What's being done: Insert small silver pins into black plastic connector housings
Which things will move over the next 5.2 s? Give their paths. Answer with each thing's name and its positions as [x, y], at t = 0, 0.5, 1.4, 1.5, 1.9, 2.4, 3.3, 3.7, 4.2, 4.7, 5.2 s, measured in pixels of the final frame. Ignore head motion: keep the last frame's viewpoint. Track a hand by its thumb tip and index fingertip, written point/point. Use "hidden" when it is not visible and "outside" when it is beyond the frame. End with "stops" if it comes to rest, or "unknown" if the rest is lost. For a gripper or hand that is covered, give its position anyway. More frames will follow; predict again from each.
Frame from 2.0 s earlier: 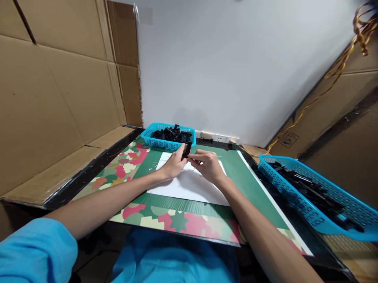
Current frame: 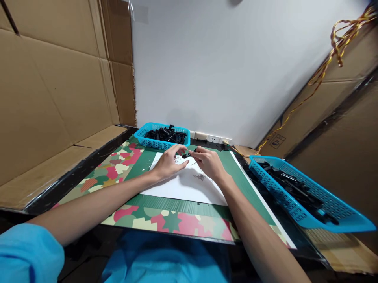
black plastic connector housing: [187, 155] [188, 158] [185, 161] [185, 161] [185, 161] [188, 160] [185, 164] stops
left hand: [187, 161]/[188, 152] [184, 160]/[184, 157] [183, 162]/[185, 161] [184, 162]/[185, 162] [185, 163]/[186, 162] [184, 164]/[184, 162] [184, 167]/[185, 167] stops
right hand: [193, 154]/[188, 156] [191, 159]/[188, 158] [189, 162]/[187, 163] [188, 161]/[188, 163] [188, 162]/[188, 164] [193, 153]/[190, 156] [185, 155]/[189, 158] [187, 157]/[190, 160] [187, 159]/[190, 162] [187, 156]/[189, 159] [186, 157]/[188, 160]

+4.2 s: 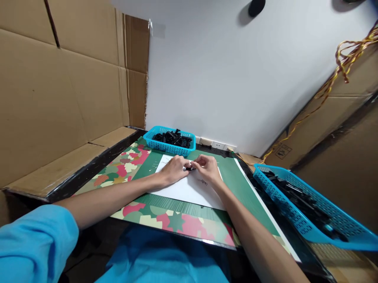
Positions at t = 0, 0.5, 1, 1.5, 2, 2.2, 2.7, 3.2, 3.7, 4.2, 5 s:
black plastic connector housing: [190, 167] [190, 167] [190, 166] [191, 166] [191, 166] [190, 166] [193, 164] [198, 161] [196, 164] [194, 164] [191, 166]
right hand: [192, 163]/[195, 166] [192, 160]/[194, 163] [191, 161]/[193, 164] [192, 161]/[192, 166] [193, 161]/[193, 165] [193, 161]/[194, 167] [199, 154]/[197, 157] [207, 151]/[203, 154] [199, 160]/[200, 164] [197, 161]/[196, 166] [193, 162]/[193, 170]

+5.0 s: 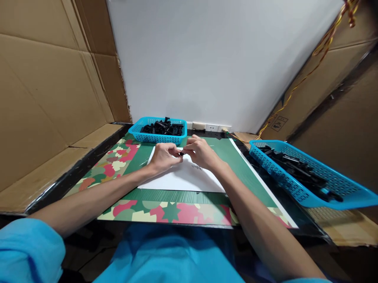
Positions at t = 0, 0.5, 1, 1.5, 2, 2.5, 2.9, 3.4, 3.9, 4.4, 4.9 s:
black plastic connector housing: [182, 153] [187, 154] [185, 156] [184, 156] [185, 156] [170, 138] [162, 136] [166, 137] [171, 141] stops
left hand: [181, 157]/[179, 156] [182, 158]/[181, 157] [181, 160]/[183, 157] [181, 160]/[182, 158] [182, 158]/[183, 157] [170, 135]/[169, 133] [168, 134]/[165, 134] [169, 136]/[164, 137] [173, 140]/[175, 138] [182, 142]/[180, 148] [181, 143]/[178, 148]
right hand: [183, 149]/[185, 158] [193, 140]/[188, 143] [183, 146]/[187, 150] [183, 148]/[187, 151] [184, 146]/[186, 151] [181, 151]/[179, 153] [179, 155]/[177, 157] [185, 153]/[182, 154] [183, 157]/[182, 158] [182, 140]/[184, 143] [179, 143]/[182, 146]

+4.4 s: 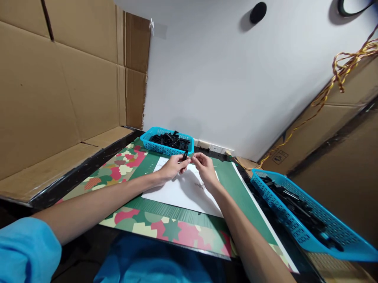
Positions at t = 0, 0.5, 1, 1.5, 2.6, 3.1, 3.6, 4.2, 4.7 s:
black plastic connector housing: [185, 156] [184, 156] [185, 161] [192, 167] [190, 175] stops
left hand: [193, 159]/[189, 164] [191, 160]/[187, 163] [192, 164]/[190, 167] [192, 170]/[193, 171] [185, 181]/[187, 178] [187, 179]/[188, 178] stops
right hand: [192, 156]/[193, 160] [189, 159]/[190, 162] [190, 163]/[193, 167] [199, 161]/[200, 164] [197, 173]/[195, 175] [197, 173]/[195, 174] [197, 175]/[197, 176] stops

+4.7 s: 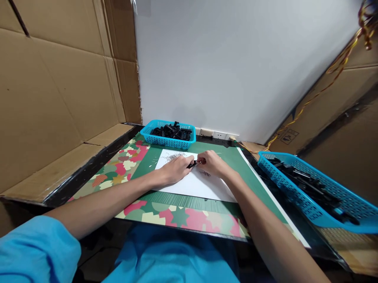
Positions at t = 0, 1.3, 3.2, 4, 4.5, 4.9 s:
black plastic connector housing: [193, 164] [192, 163] [333, 207] [338, 215] stops
black plastic connector housing: hidden hidden hidden [180, 127] [178, 122] [189, 151]
left hand: [192, 167]/[191, 168] [191, 167]/[192, 166] [314, 196]/[317, 197] [182, 134]/[176, 132] [178, 120]/[175, 120] [188, 145]/[184, 147]
right hand: [203, 165]/[200, 166] [196, 150]/[194, 153] [197, 146]/[196, 145] [202, 151]/[200, 153] [203, 172]/[202, 171] [202, 163]/[203, 164]

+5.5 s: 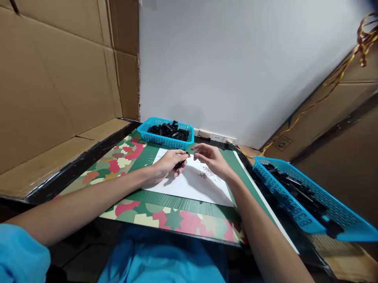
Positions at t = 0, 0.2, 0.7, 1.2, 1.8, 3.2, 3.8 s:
left hand: [192, 154]/[188, 158] [192, 157]/[189, 159] [191, 157]/[188, 162] [191, 154]/[186, 158] [188, 160]/[186, 152] [188, 166]/[190, 157] [188, 166]/[190, 158]
right hand: [194, 154]/[192, 152] [192, 156]/[189, 149] [189, 157]/[187, 152] [188, 155]/[190, 158] [192, 155]/[194, 158] [194, 163]/[191, 164] [193, 163]/[193, 164]

